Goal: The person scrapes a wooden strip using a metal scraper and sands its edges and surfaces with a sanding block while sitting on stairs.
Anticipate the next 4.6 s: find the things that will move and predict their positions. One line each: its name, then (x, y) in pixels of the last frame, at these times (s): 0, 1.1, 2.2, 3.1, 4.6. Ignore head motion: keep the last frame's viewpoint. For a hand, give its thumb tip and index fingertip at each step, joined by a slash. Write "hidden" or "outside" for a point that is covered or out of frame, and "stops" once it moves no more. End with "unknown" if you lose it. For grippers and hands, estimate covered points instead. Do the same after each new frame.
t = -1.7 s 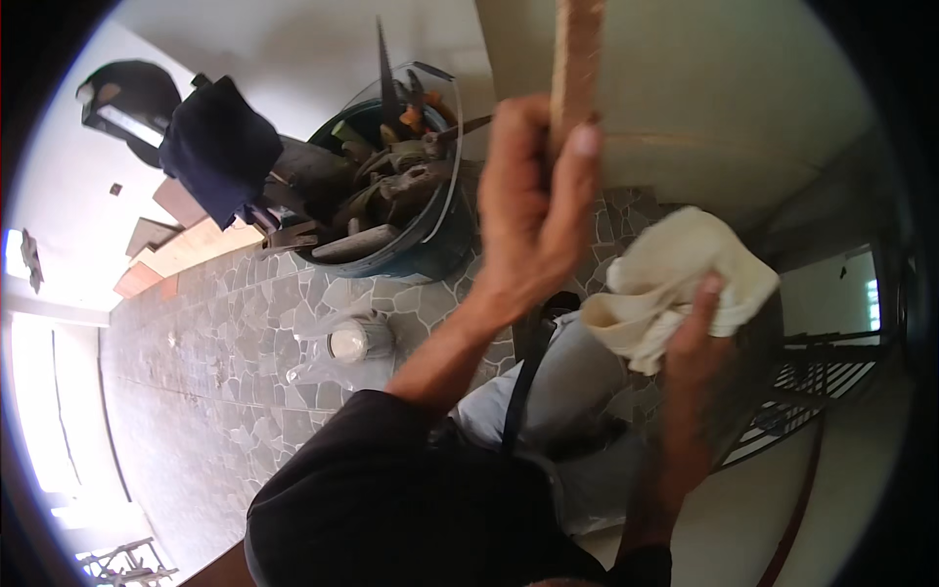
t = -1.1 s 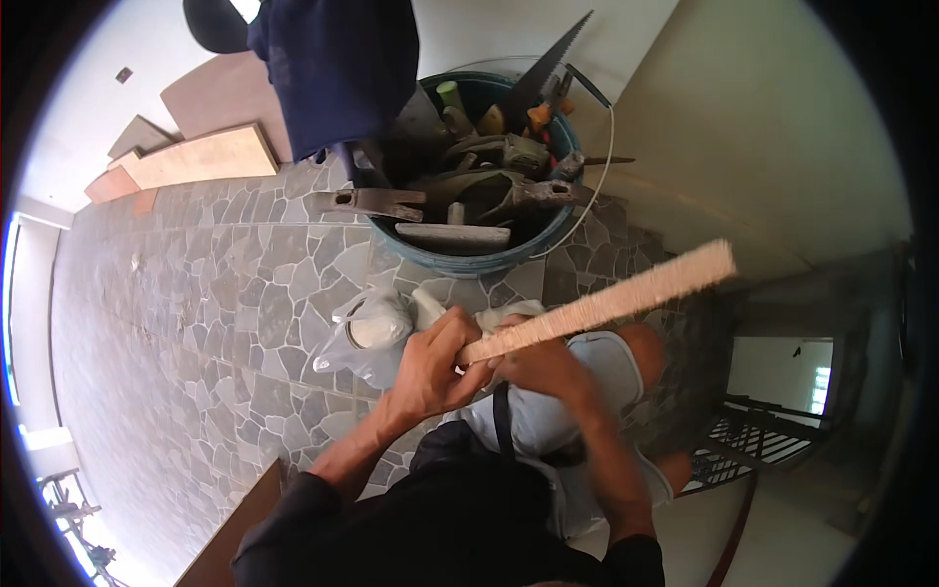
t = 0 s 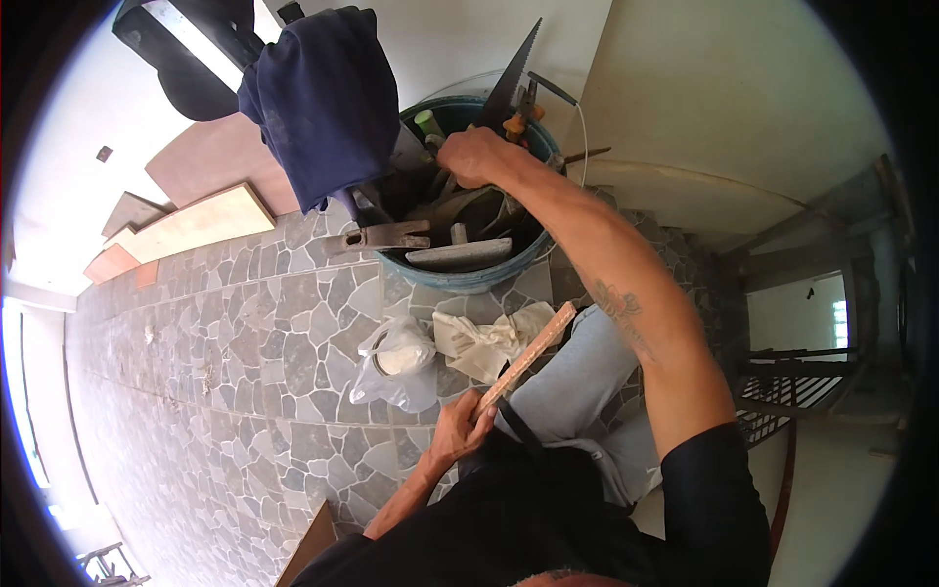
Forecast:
thin wooden strip: (521, 365) (536, 341) (670, 272) (774, 373) (760, 366)
metal scraper with white grip: hidden (634, 229) (762, 285) (802, 405) (768, 357)
left hand: (493, 408)/(478, 414) (505, 383)/(494, 383) (650, 305)/(653, 290) (767, 377)/(761, 374) (766, 368)/(756, 371)
right hand: (464, 171)/(462, 172) (676, 213)/(668, 209) (763, 319)/(757, 300) (803, 419)/(804, 416) (748, 387)/(783, 365)

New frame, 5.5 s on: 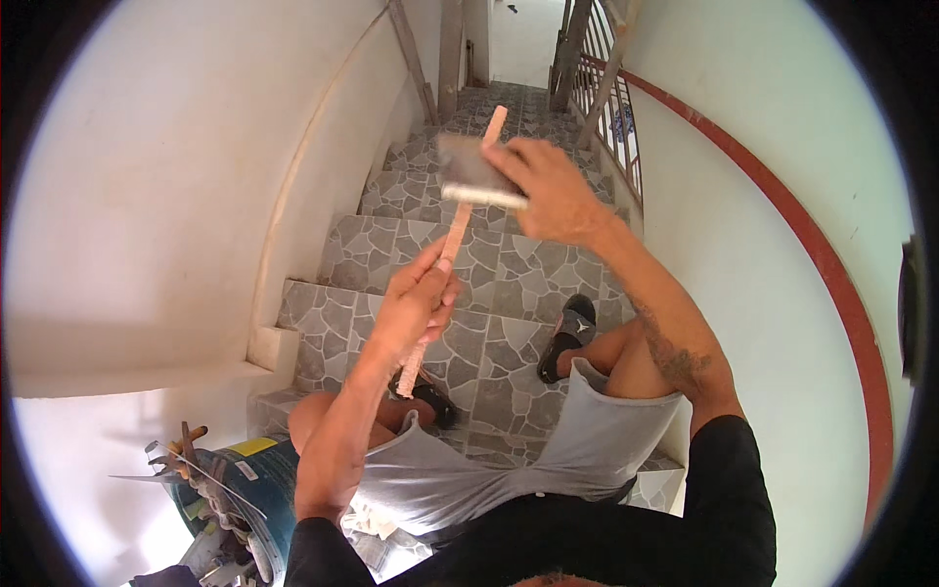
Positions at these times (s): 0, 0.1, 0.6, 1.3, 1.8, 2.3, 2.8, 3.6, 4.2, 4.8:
thin wooden strip: (453, 245) (453, 240) (451, 246) (443, 248) (427, 270) (433, 263) (448, 253) (452, 251) (439, 256) (434, 259)
metal scraper with white grip: (480, 172) (494, 138) (501, 135) (492, 142) (450, 221) (452, 219) (476, 177) (515, 139) (462, 218) (451, 215)
left hand: (449, 262)/(457, 238) (448, 257)/(458, 233) (444, 261)/(456, 242) (432, 249)/(462, 241) (422, 259)/(437, 265) (442, 265)/(442, 233) (451, 276)/(451, 242) (452, 274)/(456, 247) (434, 268)/(438, 239) (434, 265)/(440, 243)
right hand: (520, 193)/(491, 147) (528, 167)/(506, 118) (530, 181)/(500, 136) (515, 179)/(497, 125) (501, 236)/(453, 188) (503, 218)/(465, 170) (516, 200)/(484, 151) (544, 184)/(514, 131) (509, 234)/(469, 188) (501, 225)/(460, 180)

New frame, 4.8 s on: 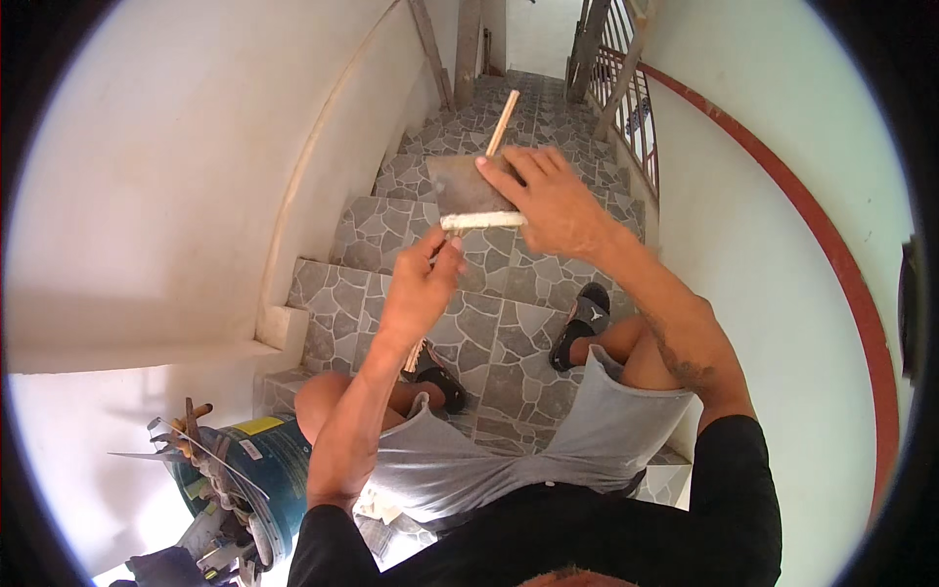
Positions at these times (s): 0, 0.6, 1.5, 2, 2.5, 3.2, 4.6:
metal scraper with white grip: (475, 192) (502, 165) (474, 200) (493, 163) (478, 202) (510, 154) (533, 130)
left hand: (457, 241)/(462, 220) (460, 242)/(460, 220) (458, 245)/(454, 234) (463, 248)/(456, 216) (460, 247)/(464, 240) (446, 235)/(449, 210) (469, 239)/(464, 217)
right hand: (524, 206)/(486, 157) (537, 163)/(528, 144) (527, 226)/(476, 187) (510, 204)/(497, 153) (503, 244)/(475, 186) (526, 189)/(523, 137) (563, 125)/(563, 126)

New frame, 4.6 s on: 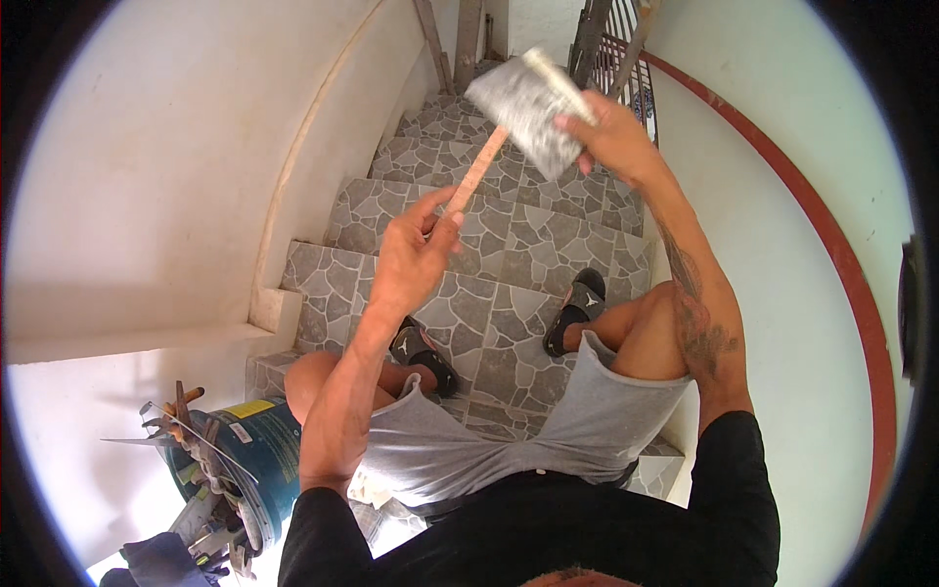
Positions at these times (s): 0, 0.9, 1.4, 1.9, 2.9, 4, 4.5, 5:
thin wooden strip: (458, 203) (457, 209) (460, 204) (449, 195) (454, 198) (474, 200) (471, 208) (477, 209)
metal scraper with white grip: (531, 112) (517, 109) (497, 123) (531, 118) (573, 98) (603, 98) (596, 100) (592, 103)
left hand: (462, 220)/(458, 198) (464, 218)/(462, 204) (464, 209)/(468, 203) (444, 202)/(454, 200) (454, 198)/(457, 214) (471, 203)/(470, 205) (461, 202)/(454, 206) (473, 208)/(472, 211)
right hand: (562, 108)/(562, 109) (535, 109)/(541, 114) (521, 129)/(524, 128) (538, 133)/(539, 120) (579, 107)/(572, 100) (611, 94)/(596, 91) (605, 97)/(592, 95) (600, 97)/(587, 96)

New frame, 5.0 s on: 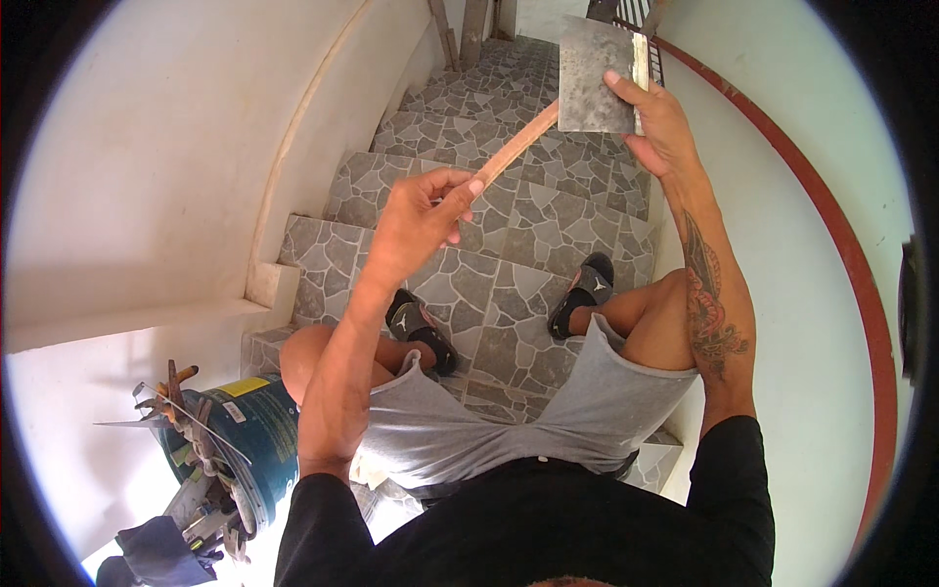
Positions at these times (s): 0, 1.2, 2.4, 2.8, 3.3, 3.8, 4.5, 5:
thin wooden strip: (478, 182) (452, 163) (463, 200) (454, 202) (461, 188) (463, 184) (479, 126) (444, 185)
metal scraper with white grip: (602, 78) (617, 67) (534, 84) (503, 138) (529, 104) (572, 74) (477, 175) (539, 104)
left hand: (474, 180)/(473, 184) (457, 175)/(455, 170) (460, 176)/(480, 188) (454, 175)/(471, 190) (463, 179)/(466, 188) (463, 181)/(463, 192) (445, 190)/(445, 181) (455, 185)/(456, 171)
right hand: (610, 72)/(596, 71) (628, 54)/(623, 56) (557, 140)/(537, 63) (535, 180)/(501, 117) (558, 156)/(532, 86) (580, 124)/(565, 62) (518, 209)/(482, 139) (544, 143)/(537, 83)

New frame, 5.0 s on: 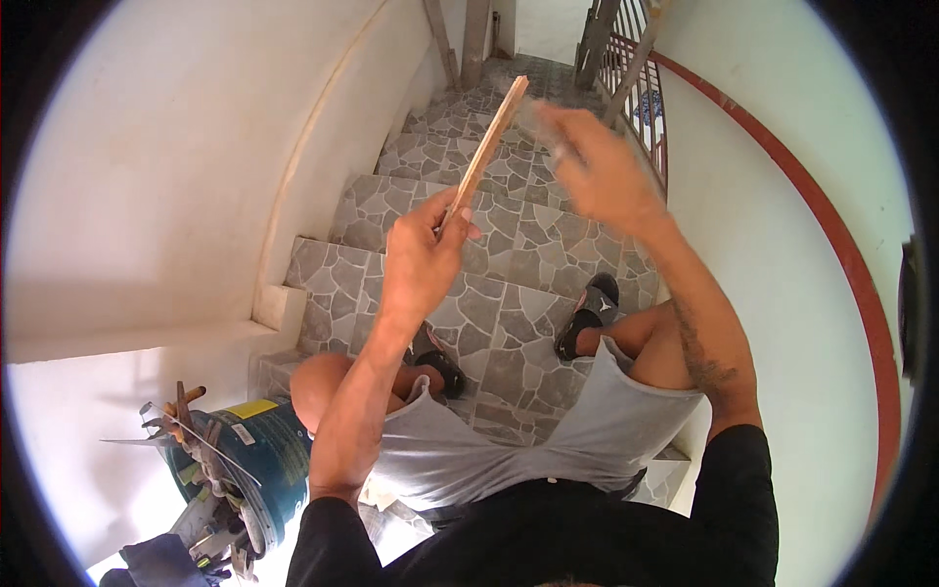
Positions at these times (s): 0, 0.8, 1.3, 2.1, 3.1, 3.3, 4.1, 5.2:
thin wooden strip: (453, 213) (481, 216) (473, 220) (480, 219) (465, 240) (475, 237) (467, 227) (470, 224)
metal scraper with white grip: (546, 131) (594, 103) (554, 135) (550, 149) (613, 81) (556, 109) (621, 84) (528, 156)
left hand: (465, 213)/(465, 199) (491, 221)/(491, 207) (484, 218)/(487, 205) (482, 214)/(494, 214) (462, 204)/(487, 229) (475, 208)/(498, 233) (475, 225)/(474, 189) (479, 224)/(477, 205)
right hand: (552, 169)/(544, 109) (600, 103)/(599, 107) (568, 139)/(572, 137) (567, 154)/(566, 151) (607, 93)/(615, 85) (574, 132)/(580, 119) (622, 95)/(629, 88) (547, 185)/(553, 165)

